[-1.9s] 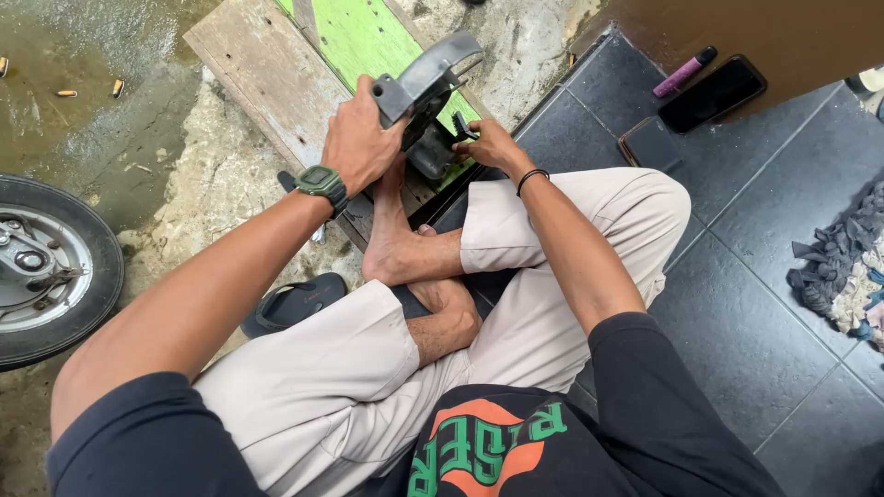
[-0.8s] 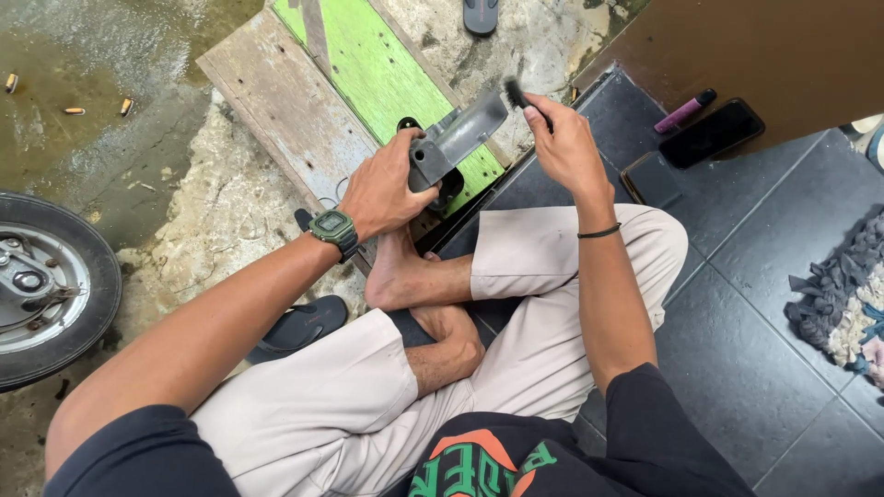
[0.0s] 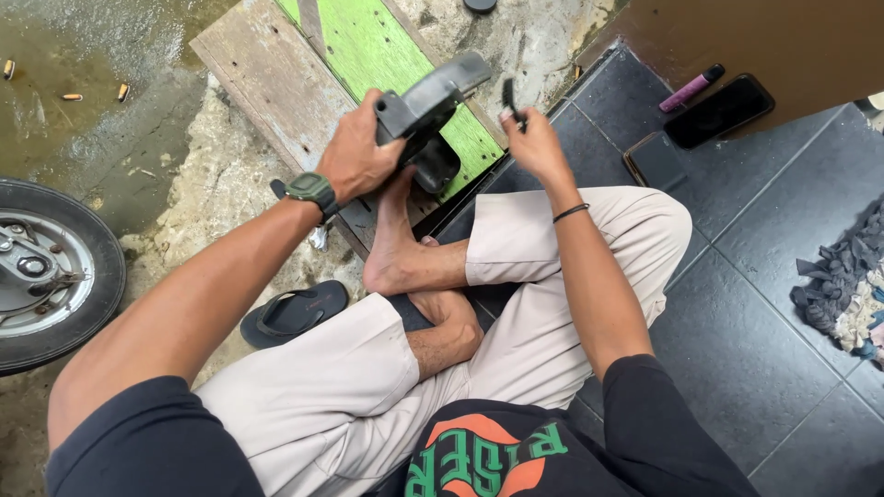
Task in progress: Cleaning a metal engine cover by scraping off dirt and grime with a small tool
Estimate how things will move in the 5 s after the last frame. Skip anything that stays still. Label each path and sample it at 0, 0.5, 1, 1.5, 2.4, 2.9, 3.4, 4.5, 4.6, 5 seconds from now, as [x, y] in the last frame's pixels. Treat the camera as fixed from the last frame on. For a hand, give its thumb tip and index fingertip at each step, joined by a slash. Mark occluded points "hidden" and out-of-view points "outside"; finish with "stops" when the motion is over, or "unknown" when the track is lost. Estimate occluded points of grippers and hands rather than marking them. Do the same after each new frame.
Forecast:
gray metal engine casing: [424, 110] [380, 108] [373, 104] [377, 99] [395, 116] [415, 118] [421, 113] [419, 98] [420, 95] [402, 105]
small black wire brush: [512, 105] [453, 138] [451, 142] [450, 147] [460, 140] [465, 141] [485, 129] [470, 133] [469, 135] [464, 153]
small shiny metal pan cover: [437, 164] [430, 156] [429, 157] [418, 164] [432, 155] [438, 151] [440, 145] [440, 138] [440, 139] [437, 151]
left hand: [400, 135]/[393, 112] [352, 109]/[349, 93] [342, 83]/[338, 49] [359, 87]/[350, 64] [375, 108]/[365, 79] [396, 133]/[394, 97] [409, 143]/[397, 114] [396, 126]/[384, 99] [396, 123]/[383, 98] [382, 117]/[370, 98]
right hand: [503, 115]/[509, 125] [456, 167]/[465, 165] [422, 185]/[445, 198] [442, 166]/[441, 173] [455, 158]/[454, 159] [450, 150]/[458, 162] [461, 139]/[473, 142] [452, 147]/[452, 150] [452, 148]/[452, 152] [450, 164]/[470, 166]

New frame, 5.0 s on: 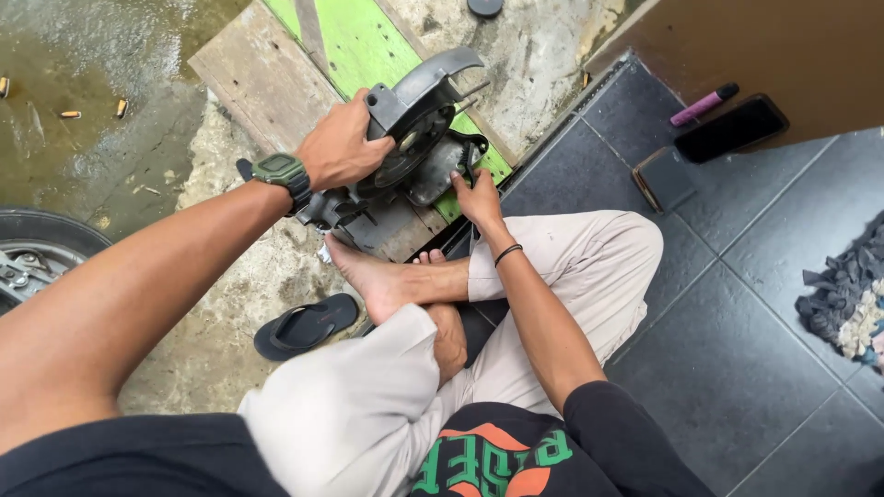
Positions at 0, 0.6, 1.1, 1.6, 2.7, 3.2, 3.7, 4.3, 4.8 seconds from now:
gray metal engine casing: [406, 124] [414, 120] [446, 124] [412, 122] [433, 114] [440, 112] [414, 113] stops
small black wire brush: [468, 162] [467, 166] [466, 159] [466, 162] [456, 167] [485, 155] [491, 156] hidden hidden
small shiny metal pan cover: [442, 166] [448, 172] [452, 172] [439, 179] [429, 199] [431, 195] [454, 196] [454, 195] [445, 186]
left hand: [385, 138]/[373, 118] [398, 123]/[395, 86] [428, 155]/[419, 125] [394, 101]/[400, 90] [420, 125]/[408, 104] [423, 135]/[410, 111] [399, 98]/[401, 92] [398, 97]/[394, 89] [402, 104]/[396, 94]
right hand: [455, 174]/[475, 174] [461, 176]/[474, 183] [460, 174]/[458, 183] [461, 178]/[470, 180] [442, 180]/[446, 183] [456, 166]/[476, 160] [467, 166]/[469, 171] [475, 188]/[464, 163] [469, 196]/[453, 166]

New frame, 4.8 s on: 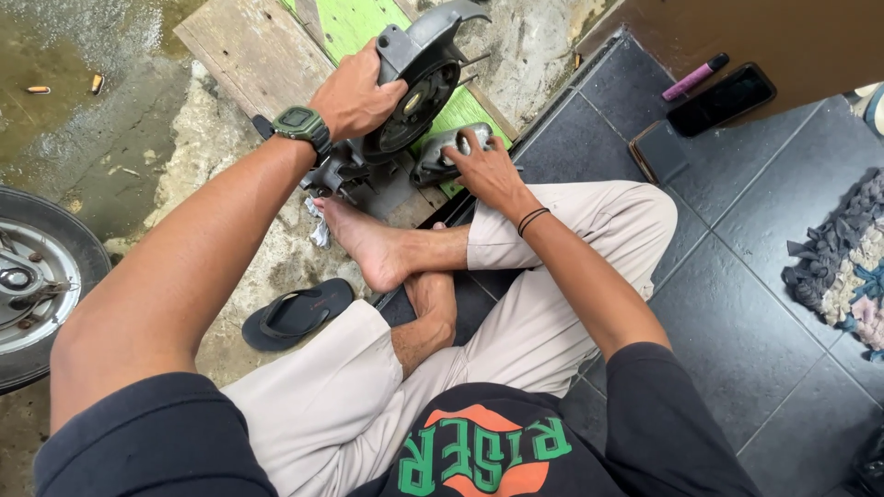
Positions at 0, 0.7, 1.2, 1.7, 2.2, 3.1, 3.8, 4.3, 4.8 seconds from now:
gray metal engine casing: [410, 88] [410, 90] [419, 83] [421, 81] [429, 91] [433, 122] [444, 126] [420, 114] [435, 122]
small black wire brush: hidden hidden hidden [459, 138] [552, 77] [523, 108] [506, 137] [454, 143] hidden
small shiny metal pan cover: [447, 152] [433, 156] [432, 157] [456, 186] [456, 186] [456, 186] [456, 186] [445, 177] [460, 158]
left hand: [396, 78]/[390, 69] [398, 78]/[390, 68] [403, 85]/[392, 76] [412, 97]/[394, 70] [425, 101]/[399, 80] [414, 171]/[391, 139] [420, 174]/[421, 117] [380, 139]/[398, 87] [402, 154]/[414, 104]
right hand: [463, 179]/[447, 147] [440, 178]/[452, 131] [431, 175]/[456, 135] [478, 157]/[473, 144] [565, 99]/[562, 74] [543, 129]/[533, 106] [498, 172]/[522, 154] [452, 201]/[474, 148] [467, 178]/[486, 140]

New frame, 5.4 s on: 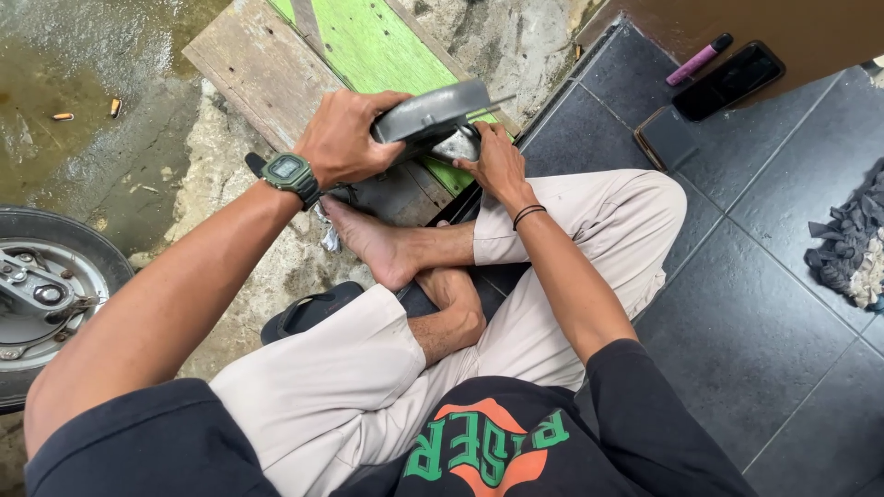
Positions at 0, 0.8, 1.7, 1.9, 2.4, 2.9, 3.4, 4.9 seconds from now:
gray metal engine casing: [425, 116] [420, 104] [428, 115] [433, 122] [432, 124] [435, 127] stops
small black wire brush: hidden hidden [481, 135] [514, 111] [511, 110] [499, 108] [492, 130] [481, 132]
left hand: [397, 135]/[411, 98] [395, 118]/[403, 77] [414, 155]/[411, 104] [420, 166]/[417, 110] [430, 167]/[415, 103] [422, 176]/[412, 119] [426, 181]/[410, 133] [418, 182]/[410, 127]
right hand: [457, 165]/[478, 124] [446, 166]/[477, 136] [495, 153]/[497, 151] [531, 134]/[526, 125] [528, 135]/[521, 111] [513, 129]/[508, 118] [508, 149]/[508, 144] [497, 147]/[496, 145]

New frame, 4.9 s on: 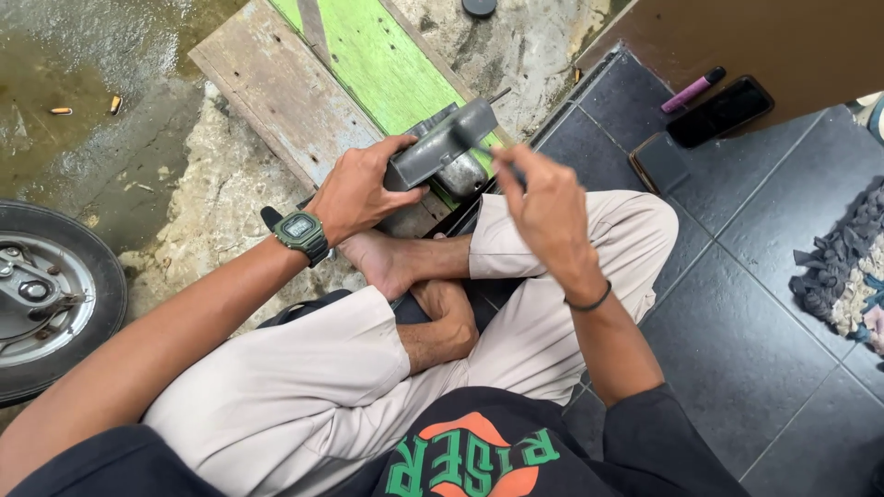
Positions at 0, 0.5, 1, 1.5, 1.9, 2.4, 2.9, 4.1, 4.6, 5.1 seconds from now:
small black wire brush: [482, 149] [468, 147] [500, 129] [483, 145] [503, 127] [485, 134] [468, 144] [474, 150] [479, 146] [502, 123]
left hand: [419, 194]/[413, 140] [414, 187]/[409, 135] [423, 188]/[406, 139] [425, 188]/[407, 142] [416, 191]/[411, 139] [401, 204]/[389, 161] [402, 191]/[389, 155] [400, 195]/[385, 152] [402, 196]/[385, 156] [410, 192]/[387, 155]
right hand: [497, 164]/[496, 162] [485, 168]/[484, 164] [514, 147]/[514, 145] [498, 165]/[499, 160] [517, 146]/[520, 146] [497, 154]/[500, 154] [483, 166]/[487, 163] [489, 168]/[494, 169] [495, 165]/[497, 164] [519, 141]/[520, 147]

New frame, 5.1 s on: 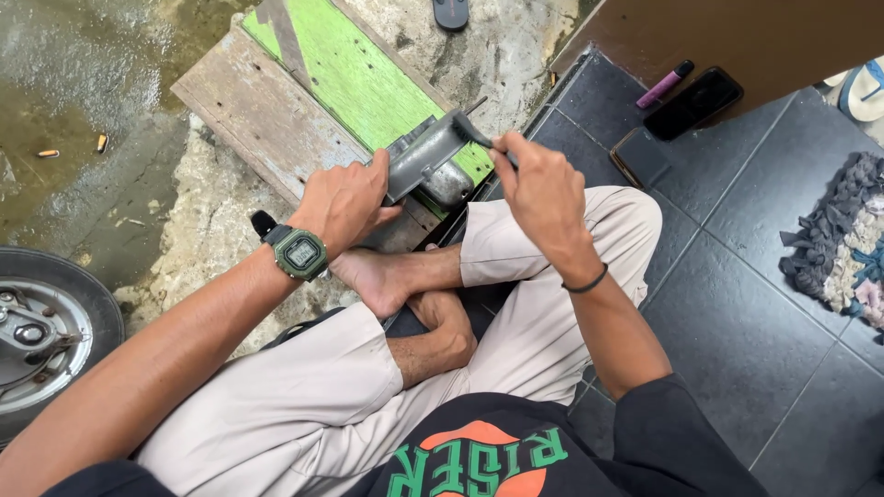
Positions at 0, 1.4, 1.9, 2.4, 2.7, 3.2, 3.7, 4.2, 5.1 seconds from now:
small black wire brush: [479, 137] [450, 156] [452, 155] [471, 133] [466, 133] [436, 162] [465, 127] [436, 156] [443, 147]
right hand: [497, 152]/[499, 158] [468, 173]/[478, 174] [470, 164]/[476, 166] [479, 138]/[495, 145] [471, 140]/[488, 144] [448, 173]/[460, 170] [477, 138]/[490, 142] [447, 168]/[459, 167] [453, 162]/[467, 162]

